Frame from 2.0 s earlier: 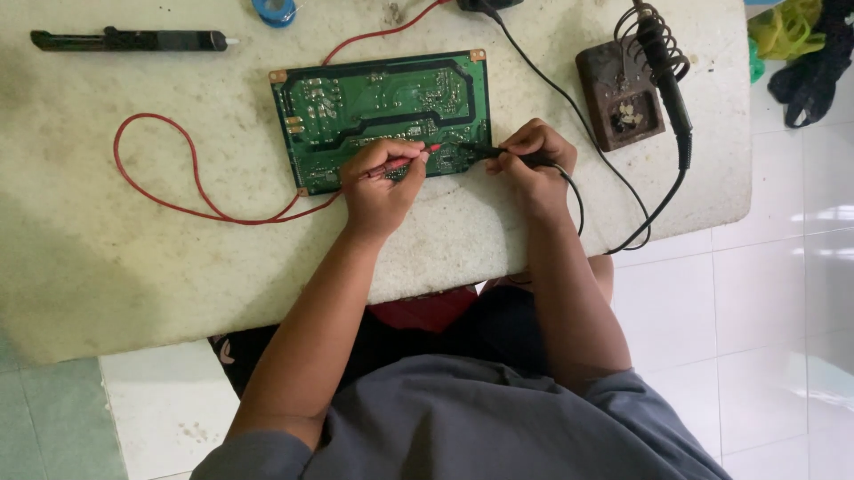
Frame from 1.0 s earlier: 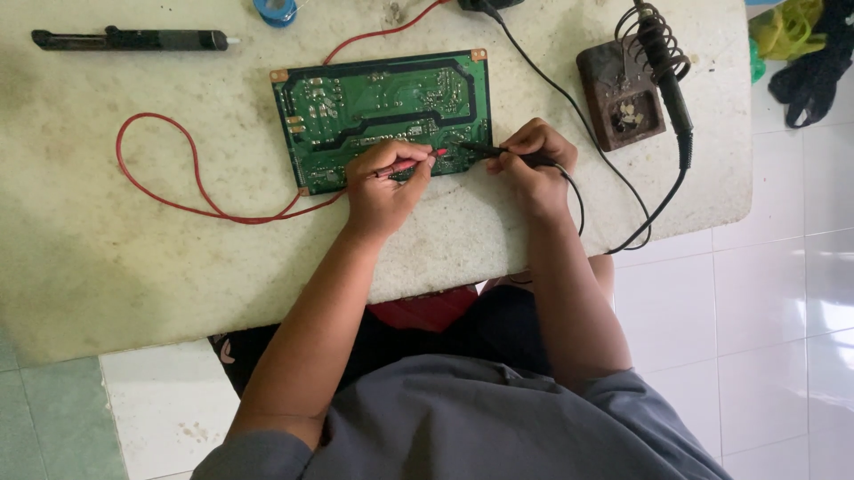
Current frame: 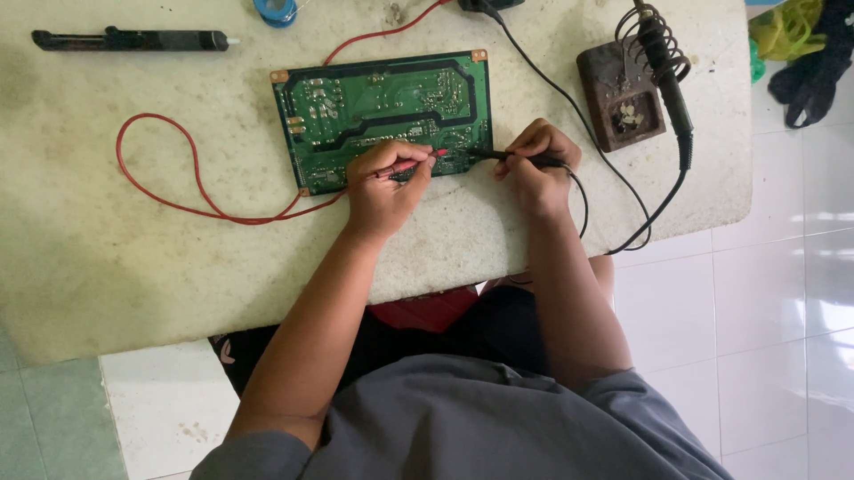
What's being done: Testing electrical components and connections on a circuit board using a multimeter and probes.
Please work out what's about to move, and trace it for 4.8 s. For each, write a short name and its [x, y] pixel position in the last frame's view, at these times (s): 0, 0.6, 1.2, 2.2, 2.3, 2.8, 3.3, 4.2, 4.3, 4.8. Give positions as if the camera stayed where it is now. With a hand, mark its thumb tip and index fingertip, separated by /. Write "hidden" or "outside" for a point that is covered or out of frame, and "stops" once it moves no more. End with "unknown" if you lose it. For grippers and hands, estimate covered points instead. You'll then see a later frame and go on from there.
black multimeter probe: [511, 156] [508, 158] [508, 158] [508, 158] [508, 157] [508, 157] [508, 157] [522, 152] [530, 156] [525, 172]
right hand: [508, 157]/[521, 161] [506, 159]/[519, 162] [506, 159]/[519, 163] [505, 159]/[518, 163] [506, 159]/[518, 163] [505, 158]/[518, 162] [505, 159]/[518, 163] [519, 153]/[534, 157] [527, 158]/[540, 162] [525, 174]/[536, 180]

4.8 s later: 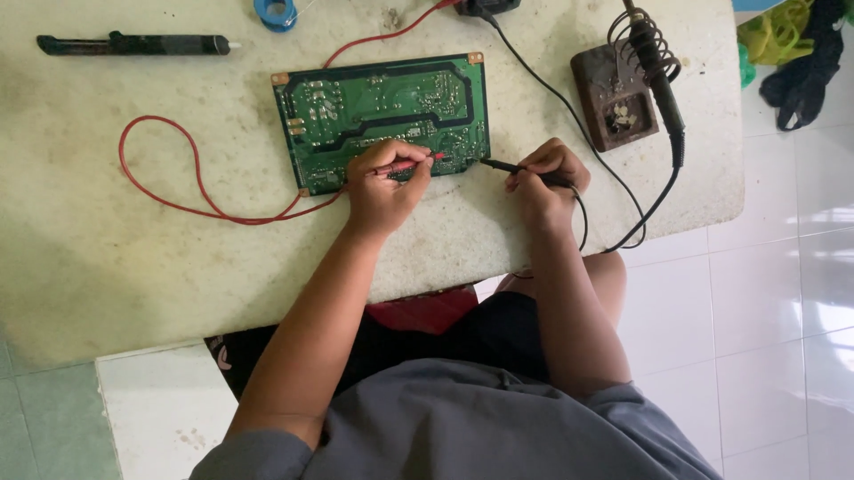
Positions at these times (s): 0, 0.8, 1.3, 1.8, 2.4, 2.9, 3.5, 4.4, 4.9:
black multimeter probe: [522, 171] [521, 169] [521, 169] [521, 170] [520, 169] [526, 167] [502, 187] stops
right hand: [521, 173]/[532, 178] [519, 172]/[529, 178] [519, 171]/[530, 177] [520, 172]/[529, 178] [520, 173]/[530, 177] [524, 170]/[538, 172] [501, 187]/[512, 193] stops

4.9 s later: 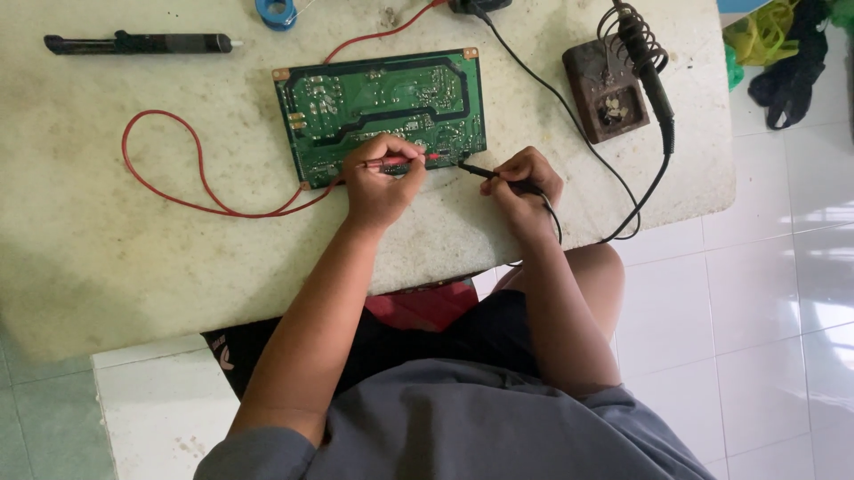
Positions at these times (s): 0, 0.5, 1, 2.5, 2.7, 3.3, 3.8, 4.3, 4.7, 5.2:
black multimeter probe: [499, 177] [499, 178] [498, 177] [497, 177] [497, 176] [499, 177] [519, 151] [509, 147] stops
right hand: [494, 176]/[503, 181] [495, 179]/[505, 182] [495, 178]/[504, 181] [493, 178]/[503, 181] [496, 178]/[505, 182] [498, 179]/[506, 181] [515, 153]/[527, 158] [504, 149]/[517, 151] stops

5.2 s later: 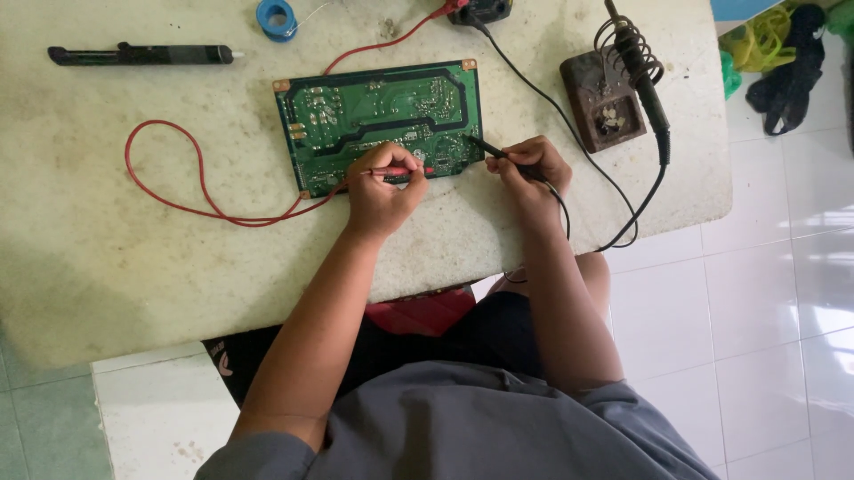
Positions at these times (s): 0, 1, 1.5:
left hand: [418, 168]/[414, 174] [411, 155]/[404, 158] [411, 156]/[407, 161]

